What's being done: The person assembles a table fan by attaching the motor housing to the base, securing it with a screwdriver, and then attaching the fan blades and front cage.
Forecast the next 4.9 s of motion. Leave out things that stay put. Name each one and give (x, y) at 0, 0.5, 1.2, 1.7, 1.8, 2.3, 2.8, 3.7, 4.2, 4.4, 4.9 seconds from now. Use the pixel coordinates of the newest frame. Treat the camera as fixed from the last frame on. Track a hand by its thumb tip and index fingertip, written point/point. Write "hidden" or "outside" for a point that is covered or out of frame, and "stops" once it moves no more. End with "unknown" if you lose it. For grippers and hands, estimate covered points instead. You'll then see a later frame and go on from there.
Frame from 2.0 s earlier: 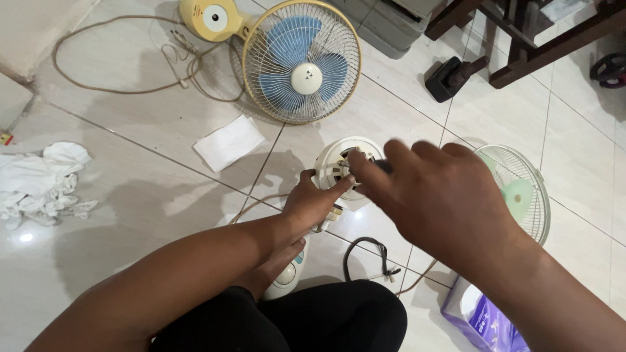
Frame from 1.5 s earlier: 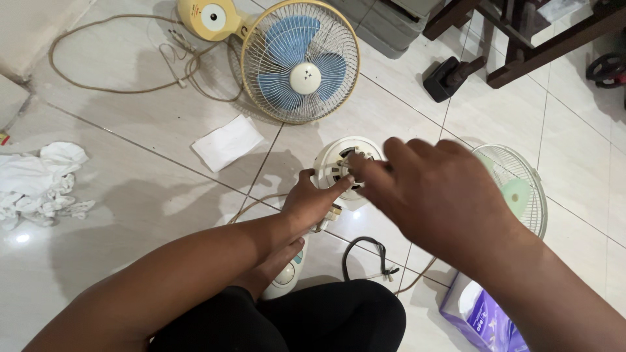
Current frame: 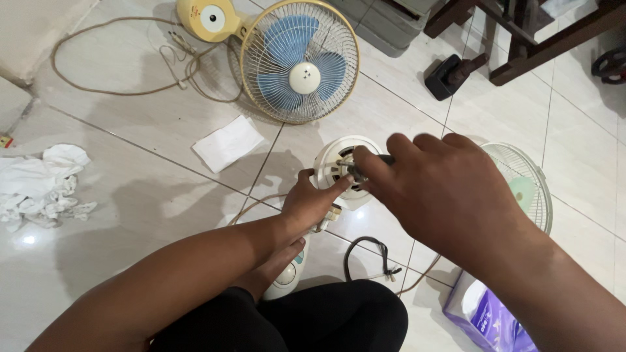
black and red screwdriver: (383, 161) (381, 165) (363, 168) (346, 166) (351, 166) (374, 165) (374, 163) (368, 171) (363, 173) (353, 180) (373, 174)
right hand: (377, 188)/(361, 159) (385, 196)/(374, 167) (392, 189)/(383, 165) (370, 190)/(353, 165) (376, 190)/(359, 169) (379, 192)/(358, 167) (378, 190)/(359, 155) (378, 195)/(369, 180) (371, 199)/(371, 181) (357, 193)/(368, 185) (394, 190)/(398, 171)

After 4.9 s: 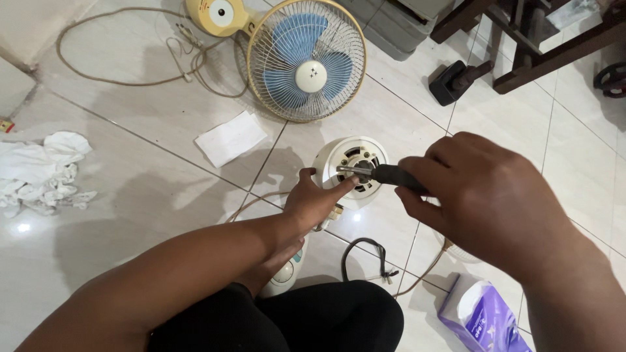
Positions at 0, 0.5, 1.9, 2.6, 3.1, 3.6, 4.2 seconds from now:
black and red screwdriver: (383, 174) (378, 172) (377, 170) (421, 135) outside outside outside
left hand: (358, 181)/(314, 177) (359, 181)/(315, 176) (357, 181)/(315, 176) (351, 179)/(311, 173) (355, 183)/(321, 177) (345, 172)/(322, 169) (346, 164)/(330, 171)
right hand: (405, 191)/(409, 172) (394, 193)/(399, 178) (389, 187)/(388, 183) (467, 170)/(472, 148) outside outside (370, 326)/(387, 322)

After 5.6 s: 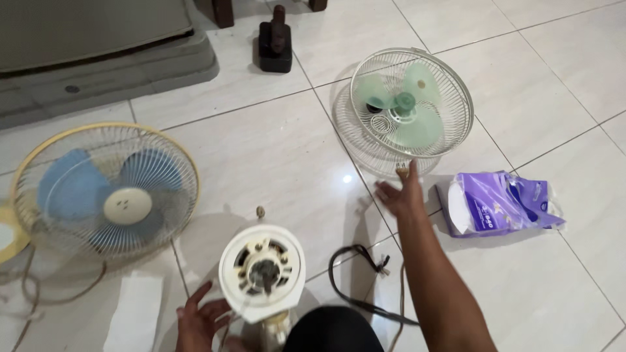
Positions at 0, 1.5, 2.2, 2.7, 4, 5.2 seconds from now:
green fan blade: (403, 103) (367, 163) (512, 295) (498, 309) (504, 318) (504, 318)
white rear fan grille with thick rim: (411, 103) (374, 162) (372, 178) stops
white plastic ring nut: (381, 124) (381, 124) (381, 124) (381, 124) (364, 265) (299, 257)
black round blade cap: (374, 105) (374, 105) (374, 105) (374, 105) (374, 105) (325, 183)
left hand: (178, 298)/(210, 282) (196, 315)/(220, 302) (256, 321)/(215, 290) (278, 298)/(245, 265) (319, 345)/(297, 326) (266, 308)/(241, 281)
right hand: (415, 157)/(396, 171) (365, 181)/(384, 150) (494, 291)/(525, 303) (485, 295)/(532, 298) (369, 254)/(368, 242) (321, 187)/(322, 167)

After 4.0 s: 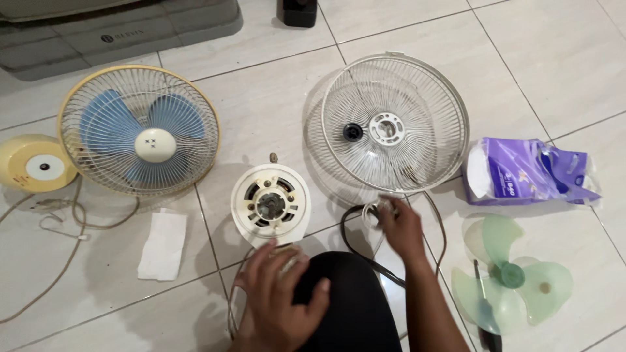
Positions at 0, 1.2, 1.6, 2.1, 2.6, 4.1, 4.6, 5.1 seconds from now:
white rear fan grille with thick rim: (393, 125) (393, 125) (393, 125) (389, 127) (395, 129) (277, 232) (273, 228) (269, 224)
white plastic ring nut: (374, 213) (309, 193) hidden hidden hidden hidden hidden hidden
black round blade cap: (352, 132) (341, 132) (312, 203) (319, 200) (319, 200) hidden hidden hidden
left hand: (323, 275)/(303, 255) (275, 237)/(252, 209) (273, 233)/(253, 208) (265, 235)/(251, 211) (255, 236)/(250, 213) (183, 303)/(154, 249) (156, 246)/(127, 213) (159, 244)/(127, 214)
right hand: (381, 209)/(381, 197) (338, 141)/(340, 120) (308, 214)/(303, 187) (356, 185)/(359, 178) (372, 185)/(368, 176) (439, 182)/(430, 159) (425, 174)/(416, 155) (418, 174)/(409, 152)

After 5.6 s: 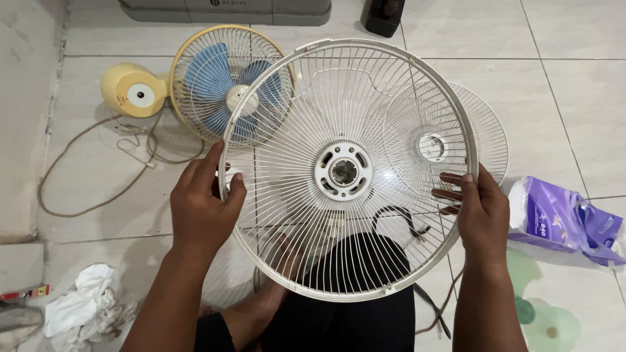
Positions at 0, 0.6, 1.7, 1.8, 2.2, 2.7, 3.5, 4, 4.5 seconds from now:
white rear fan grille with thick rim: (345, 171) (345, 171) (340, 163) (335, 163) (344, 162) (339, 162) (347, 166) stops
white plastic ring nut: hidden hidden hidden hidden hidden hidden (430, 254) (486, 244) (343, 249)
left hand: (238, 175)/(222, 141) (241, 171)/(224, 136) (342, 190)/(339, 159) (337, 189)/(333, 161) (342, 192)/(341, 145) (339, 195)/(336, 149) (395, 220)/(390, 178) (376, 243)/(363, 211) (347, 244)/(336, 225)
right hand: (467, 176)/(460, 161) (469, 182)/(463, 166) (452, 185)/(467, 167) (482, 181)/(491, 167) (382, 192)/(382, 183) (357, 191)/(361, 173) (439, 247)/(436, 242) (502, 240)/(504, 221) (358, 229)/(351, 218)

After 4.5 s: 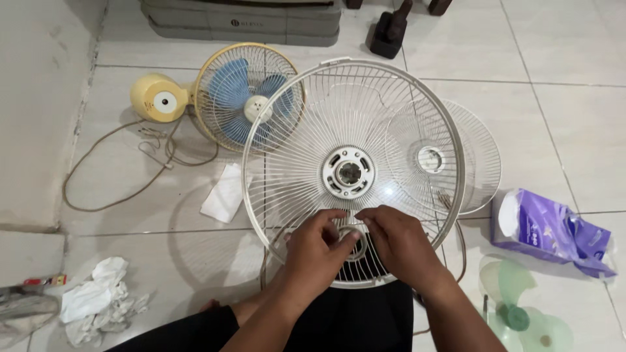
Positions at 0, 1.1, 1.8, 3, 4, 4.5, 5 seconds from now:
white plastic ring nut: (350, 241) (363, 192) (355, 170) stops
left hand: (354, 237)/(344, 219) (334, 198)/(329, 180) (344, 179)/(336, 155) (355, 198)/(339, 157) (339, 166)/(339, 159) stops
right hand: (365, 222)/(359, 211) (358, 218)/(372, 201) (357, 191)/(370, 155) (381, 182)/(382, 136) (367, 170)/(365, 158) stops

